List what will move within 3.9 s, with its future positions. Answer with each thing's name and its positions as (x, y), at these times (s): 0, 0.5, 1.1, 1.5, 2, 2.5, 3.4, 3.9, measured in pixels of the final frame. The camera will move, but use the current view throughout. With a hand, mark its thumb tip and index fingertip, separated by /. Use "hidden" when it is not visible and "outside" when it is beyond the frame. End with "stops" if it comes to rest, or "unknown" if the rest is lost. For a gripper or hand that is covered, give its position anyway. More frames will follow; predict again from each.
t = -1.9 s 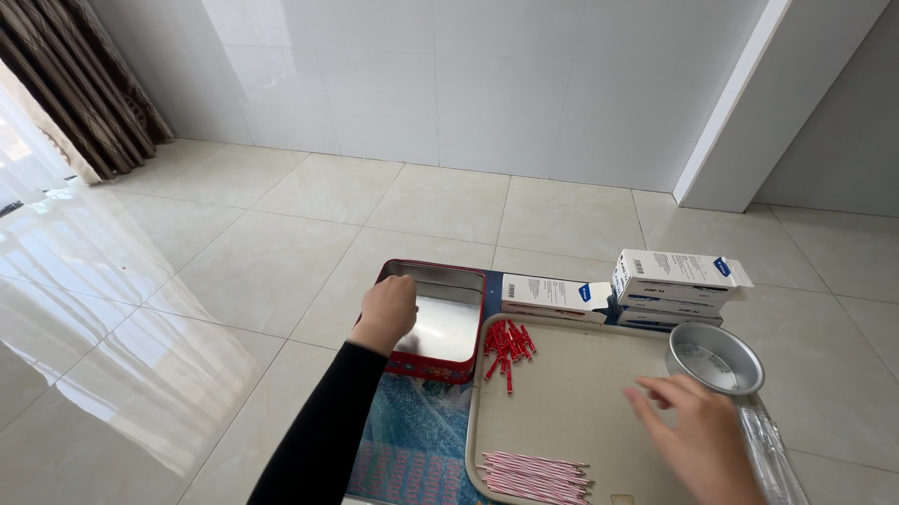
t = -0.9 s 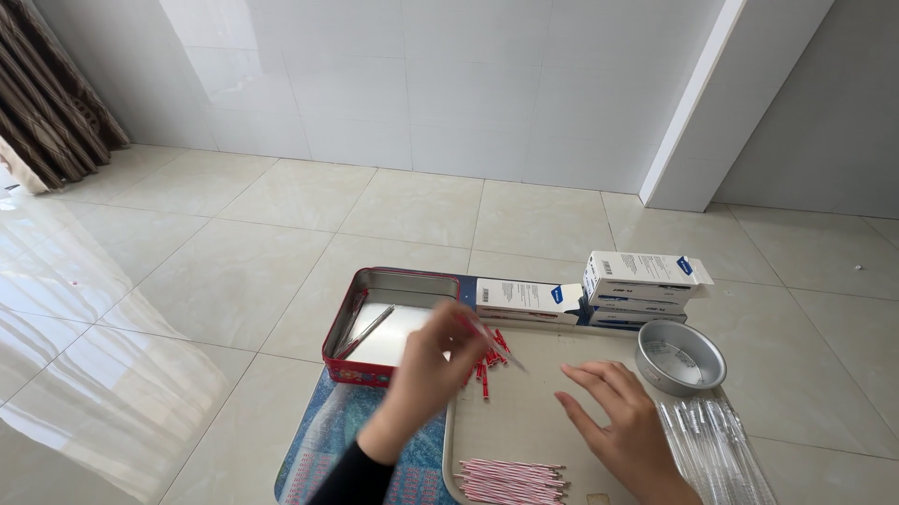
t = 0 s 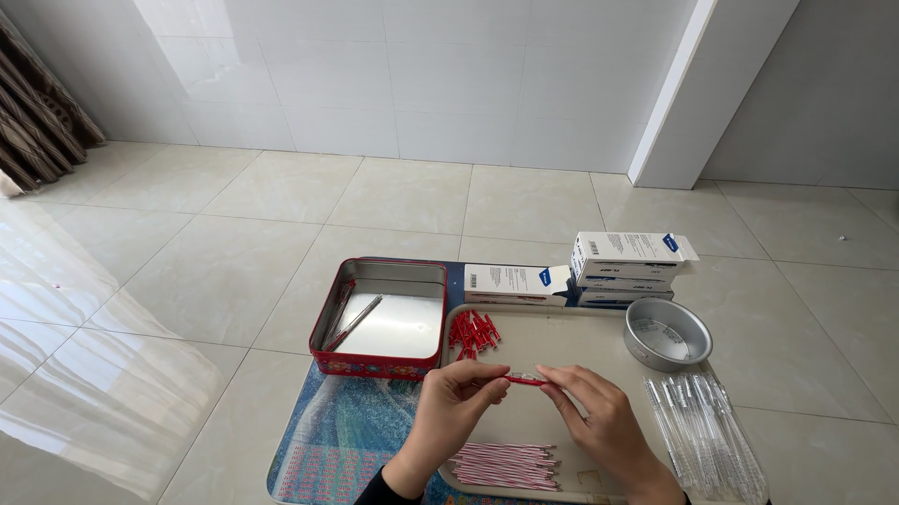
clear pen with red trim: (528, 380) (528, 383) (529, 383) (534, 378) (537, 383) (529, 393) (712, 372) (689, 420)
red ink refill: hidden hidden hidden hidden hidden (503, 405) (505, 431) (512, 439)
left hand: (508, 385)/(510, 371) (508, 387)/(512, 380) (507, 385)/(510, 390) (489, 374)/(487, 392) (467, 353)/(471, 342) (514, 410)/(522, 395) (475, 423)/(478, 423) (463, 428)/(483, 430)
right hand: (543, 393)/(535, 368) (543, 391)/(534, 374) (539, 392)/(533, 378) (543, 390)/(537, 374) (542, 394)/(534, 381) (555, 379)/(534, 391) (718, 390)/(723, 394) (672, 410)/(688, 428)

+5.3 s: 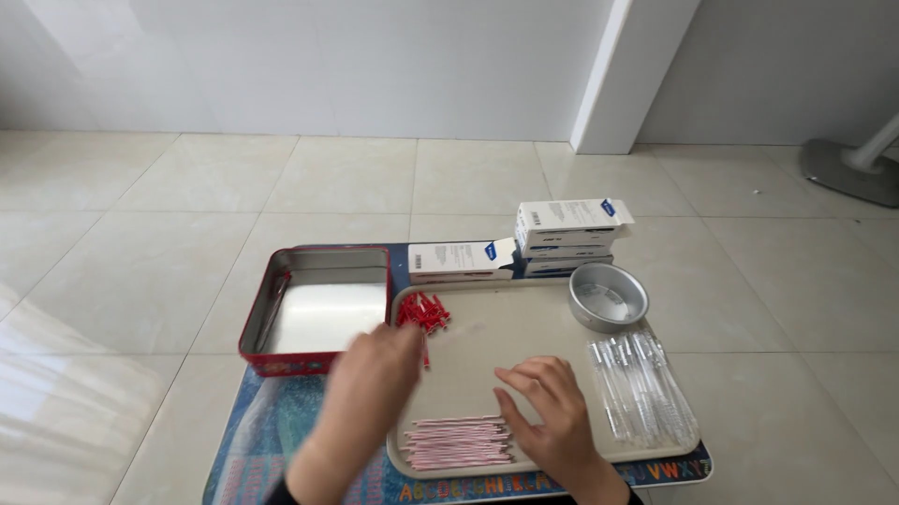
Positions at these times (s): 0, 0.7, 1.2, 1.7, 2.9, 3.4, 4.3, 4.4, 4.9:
clear pen with red trim: hidden (469, 375) (480, 377) (482, 375) (490, 372) (479, 382) (535, 384) (516, 396) (617, 289)
left hand: (399, 357)/(405, 356) (462, 387)/(460, 366) (456, 390)/(454, 374) (455, 385)/(457, 373) (413, 351)/(412, 353) (451, 396)/(456, 375) (432, 395)/(439, 384) (434, 398)/(443, 389) (425, 394)/(432, 383)
right hand: (494, 394)/(497, 375) (488, 381)/(479, 366) (491, 383)/(484, 365) (495, 385)/(486, 364) (499, 385)/(491, 373) (502, 381)/(479, 378) (514, 395)/(506, 354) (512, 403)/(491, 382) (604, 302)/(626, 292)

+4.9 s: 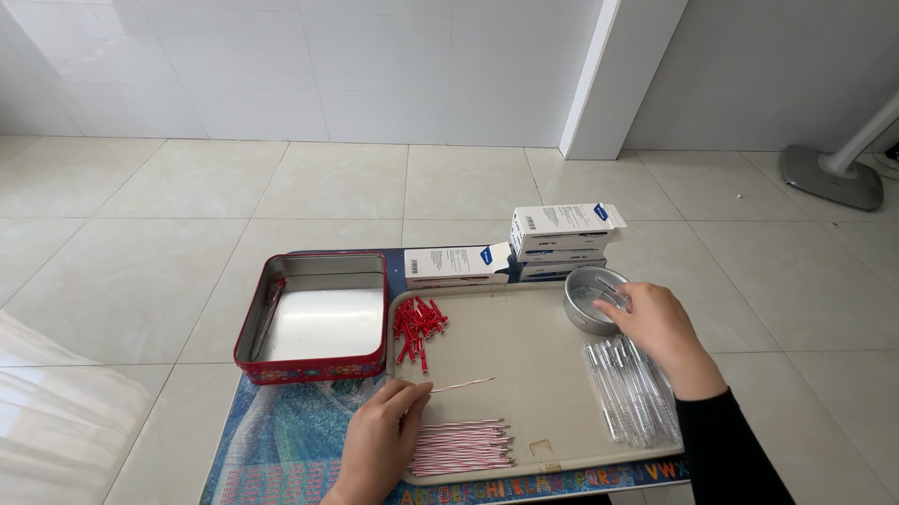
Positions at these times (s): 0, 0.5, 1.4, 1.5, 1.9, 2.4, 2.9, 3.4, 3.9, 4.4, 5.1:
clear pen with red trim: (610, 292) (630, 359) hidden hidden hidden hidden hidden hidden hidden hidden hidden
clear pen with red trim: (267, 316) (267, 316) hidden hidden hidden (369, 272) (464, 352) (474, 361) (472, 362) (471, 363) (488, 353)
red ink refill: (452, 386) (460, 411) stops
left hand: (423, 398)/(430, 388) (423, 415)/(432, 403) (340, 305)/(337, 294) (319, 298)/(307, 287) (309, 303)/(321, 302) (372, 292)/(364, 293) (464, 363)/(444, 346) (449, 372)/(451, 360) (451, 371)/(453, 363) (448, 370)/(450, 368) (416, 340)/(414, 340)
right hand: (597, 305)/(617, 295) (624, 361)/(623, 345) (602, 335)/(610, 345) (579, 345)/(582, 347) (525, 370)/(524, 366) (516, 352)/(514, 341) (488, 360)/(470, 345) (485, 371)/(478, 355) (483, 373)/(473, 354) (482, 372)/(473, 358) (488, 363)/(478, 350)

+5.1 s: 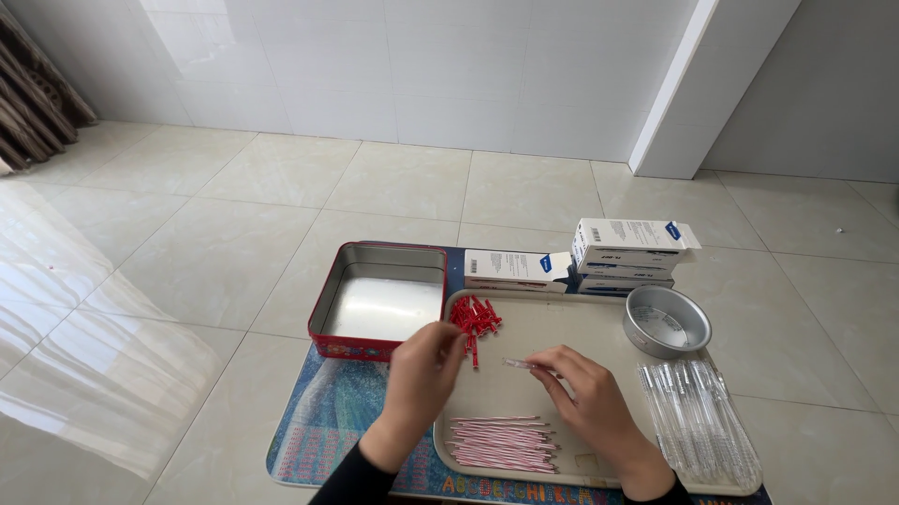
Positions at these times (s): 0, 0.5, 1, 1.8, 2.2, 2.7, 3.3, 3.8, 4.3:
clear pen with red trim: (534, 366) (541, 377) (591, 366) (686, 403) hidden hidden hidden hidden hidden
red ink refill: hidden (500, 407) (501, 387) (508, 406) hidden hidden hidden hidden hidden
bunch of red ink refills: (501, 446) (501, 446) (501, 446) (523, 424) (520, 421) (514, 420) (504, 421) (499, 420) (508, 421)
left hand: (464, 342)/(462, 343) (513, 417)/(513, 404) (491, 395)/(497, 386) (513, 431)/(511, 402) (520, 451)/(524, 412) (520, 446)/(507, 385) (512, 462)/(504, 391) (513, 475)/(503, 400) (502, 452)/(471, 382)
right hand: (532, 375)/(523, 361) (548, 378)/(533, 390) (605, 378)/(592, 366) (669, 387)/(688, 406) (557, 409)/(552, 391) (513, 435)/(515, 381) (492, 469)/(505, 383) (483, 480)/(502, 381) (567, 462)/(571, 381)

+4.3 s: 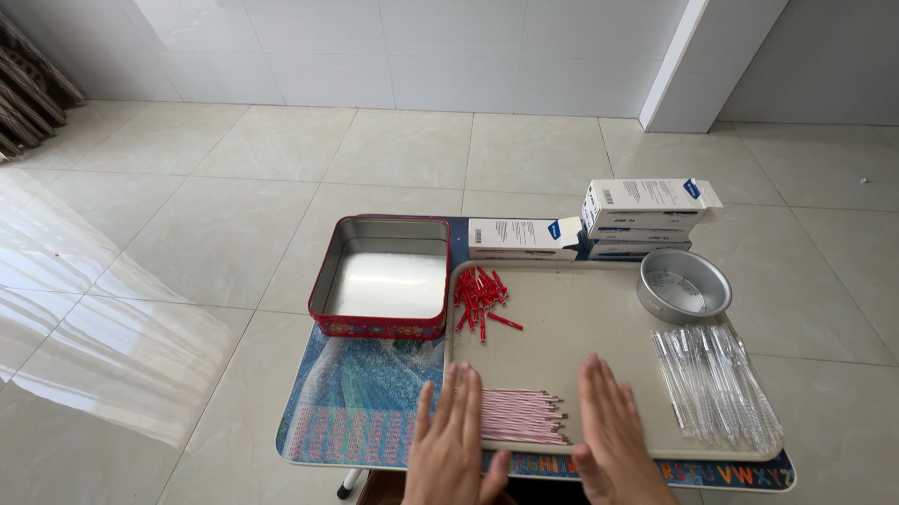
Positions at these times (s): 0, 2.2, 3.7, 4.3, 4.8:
red ink refill: hidden hidden (520, 415) (528, 388) (534, 366)
left hand: (511, 445)/(475, 374) (490, 448)/(466, 381) (505, 417)/(503, 418) (520, 392)/(512, 401) (530, 369)/(520, 382)

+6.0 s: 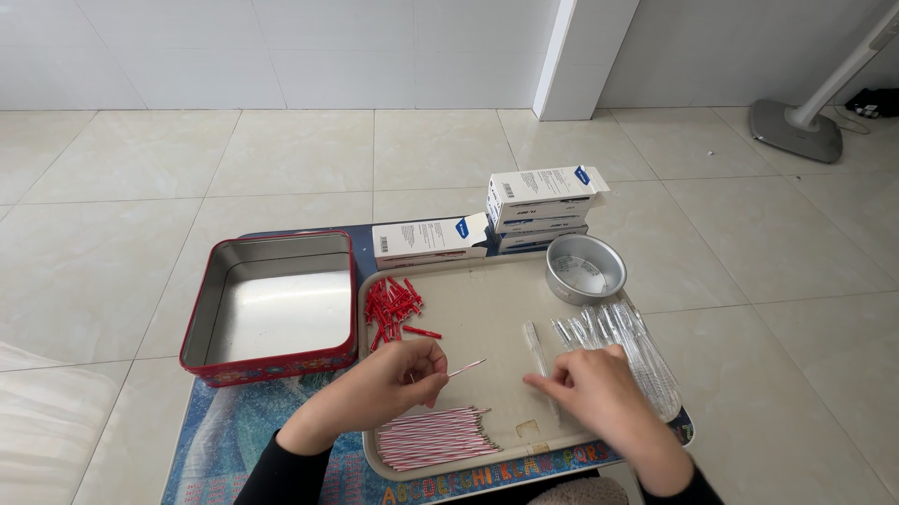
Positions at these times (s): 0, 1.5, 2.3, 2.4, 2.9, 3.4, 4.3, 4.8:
red ink refill: (451, 373) (446, 371) (540, 434) (539, 435) (529, 437) (492, 421) (429, 368) (467, 381)
clear pen barrel: (542, 368) (534, 361) (534, 361) (534, 361) (534, 361) (534, 361) (495, 369) (491, 387)
small metal spring: hidden hidden (551, 390) (552, 391) (546, 395) (503, 400) (453, 361) hidden
left hand: (446, 378)/(439, 392) (442, 372)/(434, 387) (533, 467)/(531, 466) (535, 466)/(531, 465) (528, 461)/(521, 463) (492, 435)/(487, 438) (393, 377)/(416, 372) (452, 381)/(467, 370)
right hand: (531, 374)/(566, 398) (575, 265)/(569, 264) (556, 386)/(540, 386) (554, 389)/(539, 387) (545, 398)/(531, 402) (531, 365)/(550, 359) (528, 379)/(506, 372) (501, 391)/(489, 384)

